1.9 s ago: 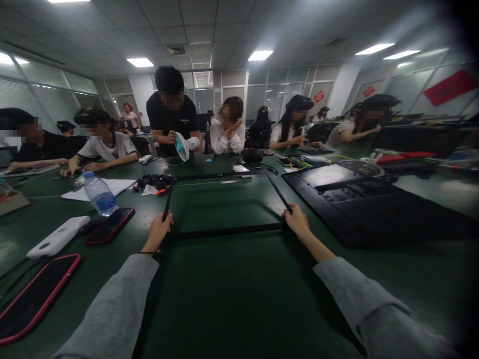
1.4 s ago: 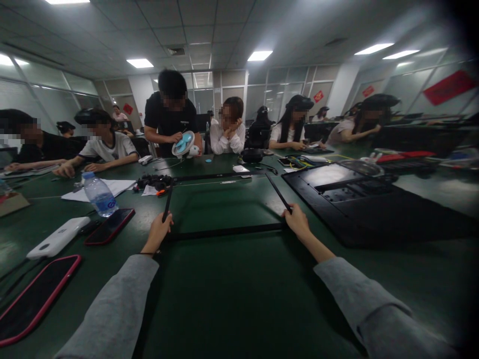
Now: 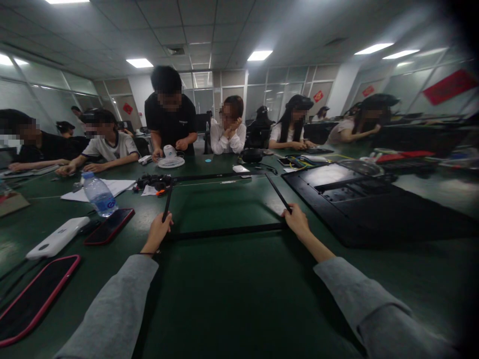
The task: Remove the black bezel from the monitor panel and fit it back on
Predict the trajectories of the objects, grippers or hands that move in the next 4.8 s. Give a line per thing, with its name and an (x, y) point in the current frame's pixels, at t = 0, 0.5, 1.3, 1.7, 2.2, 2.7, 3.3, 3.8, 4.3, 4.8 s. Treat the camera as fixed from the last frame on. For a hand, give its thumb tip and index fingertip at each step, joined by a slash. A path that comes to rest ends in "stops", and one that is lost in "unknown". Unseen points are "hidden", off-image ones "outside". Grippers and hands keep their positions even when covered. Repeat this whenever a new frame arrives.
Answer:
black monitor bezel frame: (223, 202) (223, 202) (223, 189) (222, 200) (222, 190) (225, 188) (222, 200) (226, 189) (222, 204) (228, 192)
left hand: (172, 214)/(171, 214) (172, 213)/(172, 213) (164, 209)/(165, 205) (170, 214)/(171, 216) (164, 208)/(163, 204) (162, 209)/(160, 203) (169, 212)/(170, 213) (162, 209)/(159, 201) (168, 215)/(168, 217) (162, 208)/(159, 202)
right hand: (285, 211)/(285, 207) (286, 210)/(285, 206) (287, 204)/(285, 200) (285, 209)/(286, 204) (289, 203)/(291, 196) (290, 203)/(290, 196) (285, 209)/(285, 203) (290, 202)/(291, 195) (284, 209)/(284, 202) (297, 198)/(298, 191)

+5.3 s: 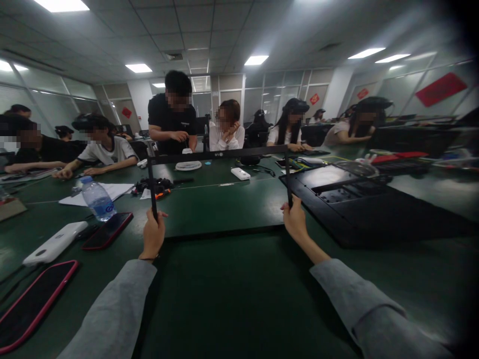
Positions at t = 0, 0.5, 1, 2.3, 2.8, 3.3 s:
black monitor bezel frame: (221, 193) (221, 211) (223, 215) (226, 209) (215, 184) (226, 170)
black monitor panel: (350, 202) (350, 202) (350, 202) hidden hidden (227, 228)
left hand: (161, 214)/(161, 209) (167, 223)/(168, 222) (170, 222)/(170, 216) (188, 236)/(181, 233) (180, 222)/(175, 222) (174, 218)/(168, 217)
right hand: (285, 205)/(287, 196) (282, 214)/(282, 209) (282, 214)/(280, 209) unknown

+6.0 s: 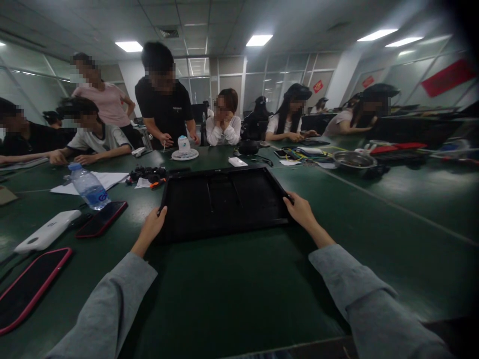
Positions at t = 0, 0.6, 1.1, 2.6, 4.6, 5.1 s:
right hand: (285, 198)/(283, 191) (284, 199)/(282, 192) (278, 195)/(284, 181) (278, 199)/(282, 183) unknown

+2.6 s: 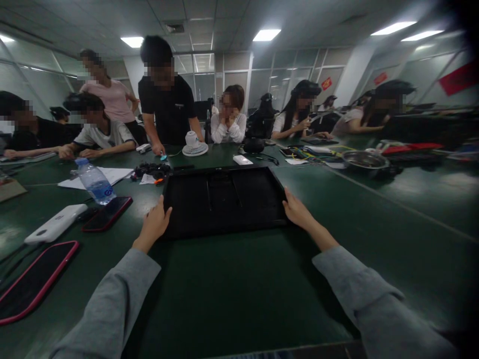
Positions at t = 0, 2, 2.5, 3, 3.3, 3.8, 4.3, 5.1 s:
black monitor bezel frame: (224, 200) hidden hidden (311, 177) (248, 175) (228, 175) (226, 190) (231, 174)
black monitor panel: (224, 201) hidden hidden (363, 195) stops
left hand: (169, 205)/(161, 194) (154, 207)/(159, 209) (155, 207)/(160, 210) (160, 208)/(162, 211) (168, 205)/(158, 195) (165, 197)/(166, 201) (171, 205)/(171, 208) (168, 201)/(166, 196)

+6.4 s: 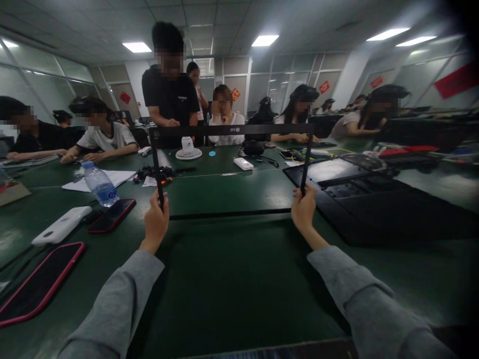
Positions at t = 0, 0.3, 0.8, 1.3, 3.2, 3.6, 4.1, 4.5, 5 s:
black monitor bezel frame: (232, 174) (233, 180) (228, 180) (227, 197) (231, 188) (238, 173) (240, 180) (237, 190) (239, 196)
black monitor panel: (357, 195) (357, 195) (357, 195) (357, 195) (364, 214) (280, 209) (239, 199) stops
left hand: (167, 201)/(159, 191) (171, 204)/(165, 195) (170, 206)/(168, 199) (173, 213)/(173, 208) (188, 214)/(186, 211) (186, 210)/(184, 207) (188, 211)/(185, 207) (194, 219)/(191, 213) (182, 209)/(178, 201)
right hand: (299, 192)/(302, 184) (294, 193)/(298, 186) (290, 196)/(293, 186) (287, 202)/(286, 198) (387, 246)/(429, 239) (340, 239)/(351, 219) (301, 197)/(298, 194) (299, 197)/(299, 193) (299, 204)/(300, 195)

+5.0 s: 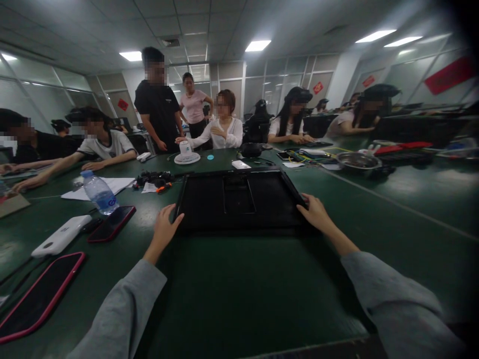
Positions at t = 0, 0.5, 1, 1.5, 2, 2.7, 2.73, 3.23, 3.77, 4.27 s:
black monitor bezel frame: (239, 199) (235, 198) (239, 199) (233, 198) (234, 200) (230, 203) stops
black monitor panel: (239, 202) (236, 201) (239, 201) (233, 201) (234, 202) (230, 204) stops
left hand: (182, 214)/(178, 206) (176, 214)/(176, 210) (178, 217)/(178, 213) (175, 217)/(174, 213) (177, 216)/(174, 214) (173, 214)/(170, 217) (173, 214)/(170, 216) (172, 214)/(168, 218) (172, 212)/(165, 205) (188, 217)/(183, 203)
right hand: (298, 205)/(299, 195) (295, 201)/(293, 193) (301, 204)/(300, 195) (296, 202)/(295, 194) (296, 206)/(295, 197) (292, 203)/(291, 195) (292, 203)/(291, 195) (291, 204)/(291, 197) (290, 203)/(289, 196) (290, 201)/(288, 194)

